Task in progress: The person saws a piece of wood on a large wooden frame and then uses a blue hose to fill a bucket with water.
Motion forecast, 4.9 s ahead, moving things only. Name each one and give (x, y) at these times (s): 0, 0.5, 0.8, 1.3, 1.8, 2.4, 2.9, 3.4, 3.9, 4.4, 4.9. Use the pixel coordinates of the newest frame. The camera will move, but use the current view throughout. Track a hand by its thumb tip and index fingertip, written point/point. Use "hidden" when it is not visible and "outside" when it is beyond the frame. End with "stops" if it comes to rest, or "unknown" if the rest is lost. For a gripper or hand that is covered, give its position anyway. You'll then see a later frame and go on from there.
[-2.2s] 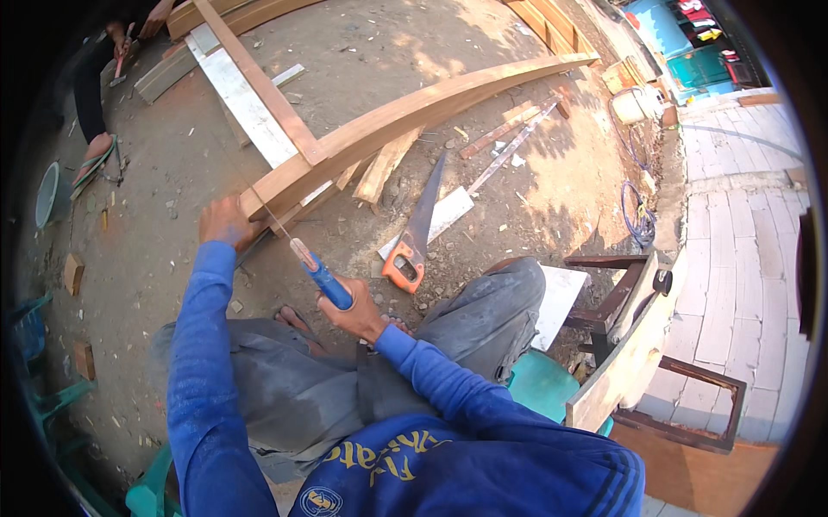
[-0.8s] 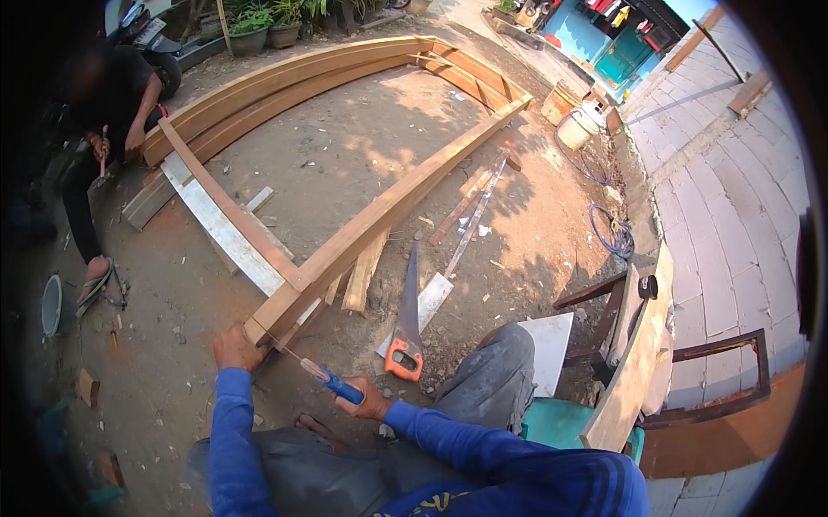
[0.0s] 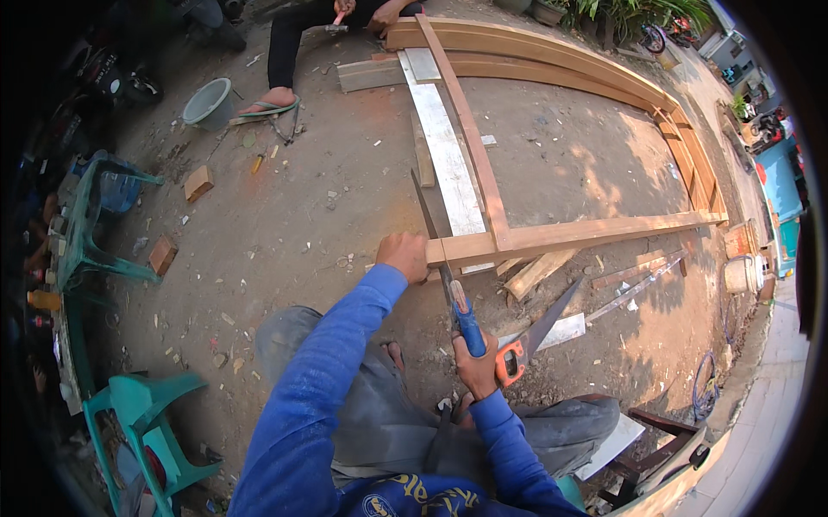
hand saw with blue handle: (453, 287) (493, 383) (464, 310) (482, 365) (460, 297) (466, 296) (470, 330) (457, 305) (494, 372) (464, 285) (456, 273)
right hand: (455, 338)/(456, 343) (496, 440)/(495, 443) (465, 360)/(467, 363) (487, 423)/(486, 424) (457, 343)/(458, 347) (469, 347)/(470, 356) (473, 386)/(473, 390) (452, 350)/(454, 357) (500, 427)/(501, 425) (465, 333)/(467, 342) (462, 320)/(461, 330)

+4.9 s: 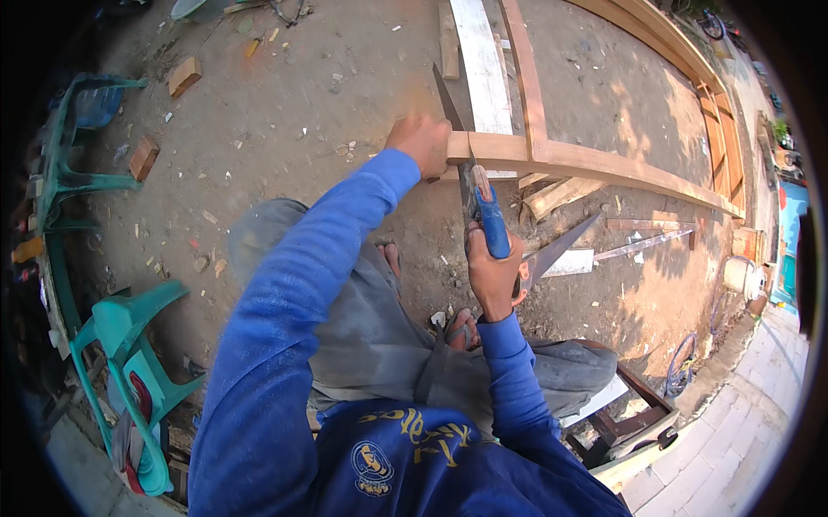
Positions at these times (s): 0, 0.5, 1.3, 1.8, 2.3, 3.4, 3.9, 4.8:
hand saw with blue handle: (474, 174) (482, 222) (480, 219) (468, 189) (497, 311) (478, 188) (464, 202) (478, 179)
left hand: (432, 160)/(434, 143) (439, 160)/(430, 136) (442, 158)/(432, 134) (441, 163)/(432, 137) (447, 159)/(438, 134) (448, 162)/(440, 138) (444, 158)/(433, 132) (436, 105)/(413, 103)
right hand: (473, 230)/(471, 240) (483, 288)/(481, 299) (473, 287)/(473, 292) (458, 248)/(457, 253) (492, 379)/(490, 372) (474, 242)/(472, 250) (451, 250)/(453, 255) (477, 231)/(478, 243)

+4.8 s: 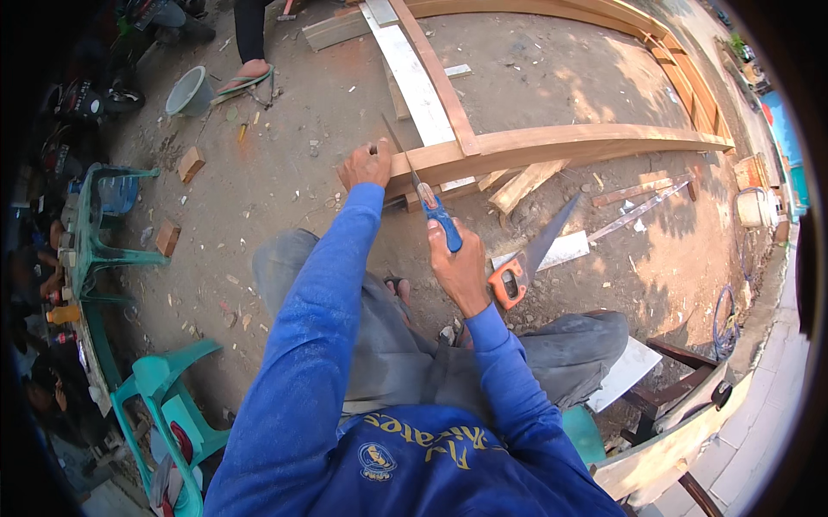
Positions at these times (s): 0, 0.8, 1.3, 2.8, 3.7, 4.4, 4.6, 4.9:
hand saw with blue handle: (420, 189) (433, 197) (436, 224) (437, 216) (435, 210) (439, 228) (433, 215) (470, 291)
left hand: (385, 144)/(370, 149) (394, 147)/(386, 156) (383, 150)/(377, 155) (396, 146)/(391, 154) (394, 146)/(389, 154) (391, 151)/(386, 157) stops
right hand: (431, 231)/(440, 243) (451, 234)/(457, 258) (455, 276)/(456, 292) (437, 266)/(441, 272) (440, 263)/(444, 268) (439, 275)/(446, 283) (450, 263)/(450, 274) (493, 349)/(491, 360)

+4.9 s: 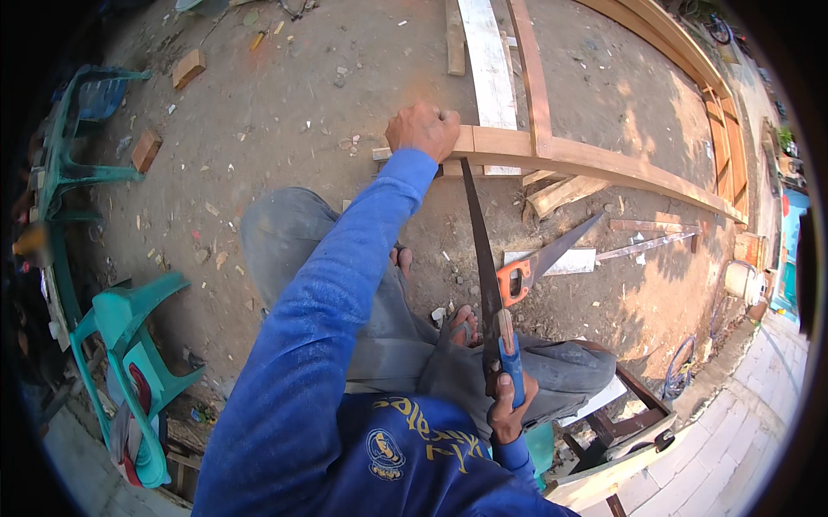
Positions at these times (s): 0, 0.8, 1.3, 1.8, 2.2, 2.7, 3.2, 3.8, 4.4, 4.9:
hand saw with blue handle: (494, 304) (495, 290) (473, 206) (501, 261) (479, 193) (477, 204) (486, 271) (486, 278) (469, 203) (479, 197)
left hand: (445, 117)/(433, 123) (461, 117)/(450, 126) (458, 112)/(447, 117) (450, 130)/(440, 138) (456, 128)/(447, 138) (449, 109)/(437, 118) (446, 119)/(434, 126) (439, 111)/(425, 118) (447, 114)/(435, 118) (442, 118)/(430, 124)
right hand: (505, 372)/(495, 376) (505, 310)/(495, 305) (462, 260)/(463, 266) (522, 338)/(513, 354) (489, 249)/(484, 268) (474, 258)/(471, 268) (500, 318)/(494, 323) (490, 349)/(481, 349) (459, 261)/(459, 261) (483, 254)/(479, 277)

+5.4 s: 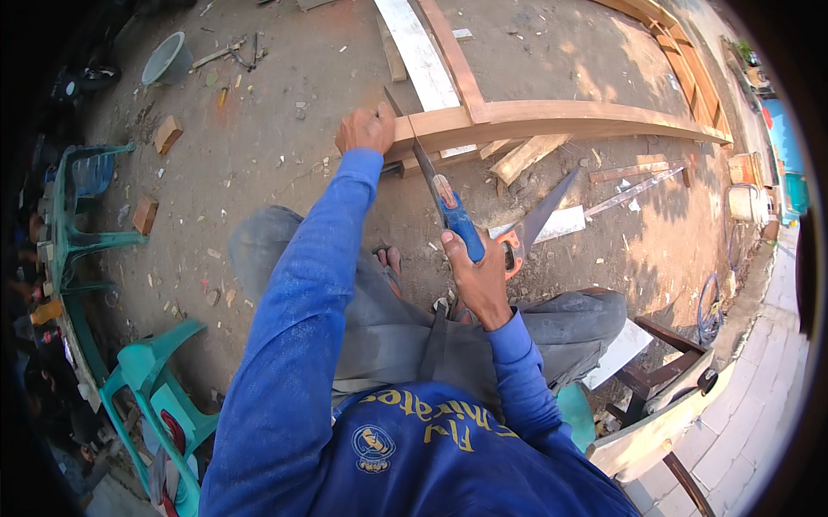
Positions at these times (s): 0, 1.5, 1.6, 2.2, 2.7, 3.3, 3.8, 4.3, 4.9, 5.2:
hand saw with blue handle: (435, 181) (422, 185) (423, 189) (432, 166) (458, 244) (437, 188) (459, 220) (440, 184) (426, 175) (439, 182)
left hand: (381, 109)/(373, 122) (382, 109)/(365, 124) (389, 109)/(372, 123) (405, 110)/(388, 123) (396, 108)/(380, 120) (400, 109)/(388, 122) (405, 115)/(396, 129) (403, 111)/(392, 125) (387, 116)/(375, 127) (398, 105)/(385, 115)
right hand: (452, 240)/(456, 257) (425, 235)/(426, 229) (426, 242)/(427, 232) (444, 219)/(446, 236) (472, 304)/(474, 314) (440, 241)/(443, 246) (480, 276)/(477, 291) (449, 234)/(451, 251) (437, 229)/(440, 237) (449, 246)/(452, 254)

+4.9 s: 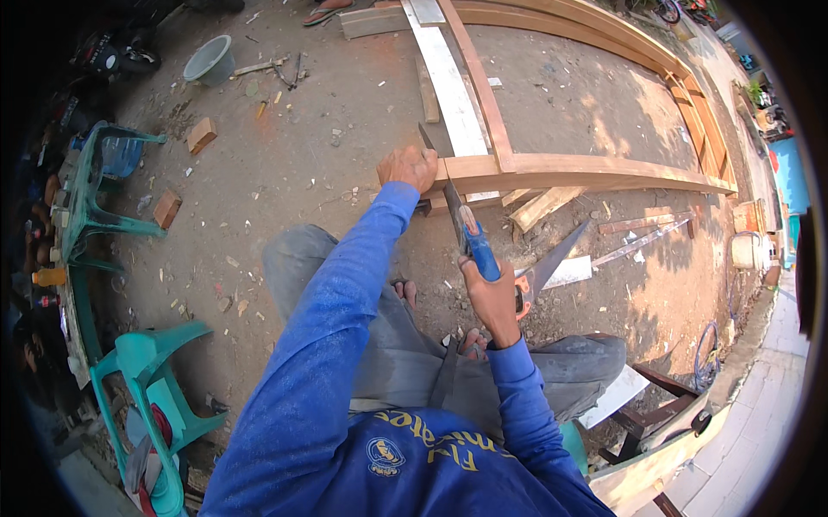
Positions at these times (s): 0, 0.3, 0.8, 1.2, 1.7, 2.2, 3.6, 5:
hand saw with blue handle: (459, 213) (472, 221) (512, 335) (517, 325) (491, 289) (460, 202) (502, 300) (446, 219)
left hand: (427, 153)/(414, 162) (439, 144)/(425, 152) (437, 149)/(423, 154) (433, 148)/(418, 151) (427, 151)/(412, 160) (435, 151)/(422, 158) (434, 192)/(427, 174) (419, 186)/(414, 157)
right hand: (465, 264)/(466, 272) (475, 281)/(476, 289) (524, 401)/(527, 402) (517, 402)/(521, 400) (491, 358)/(490, 353) (458, 250)/(461, 257) (511, 369)/(511, 363) (450, 275)/(452, 272)

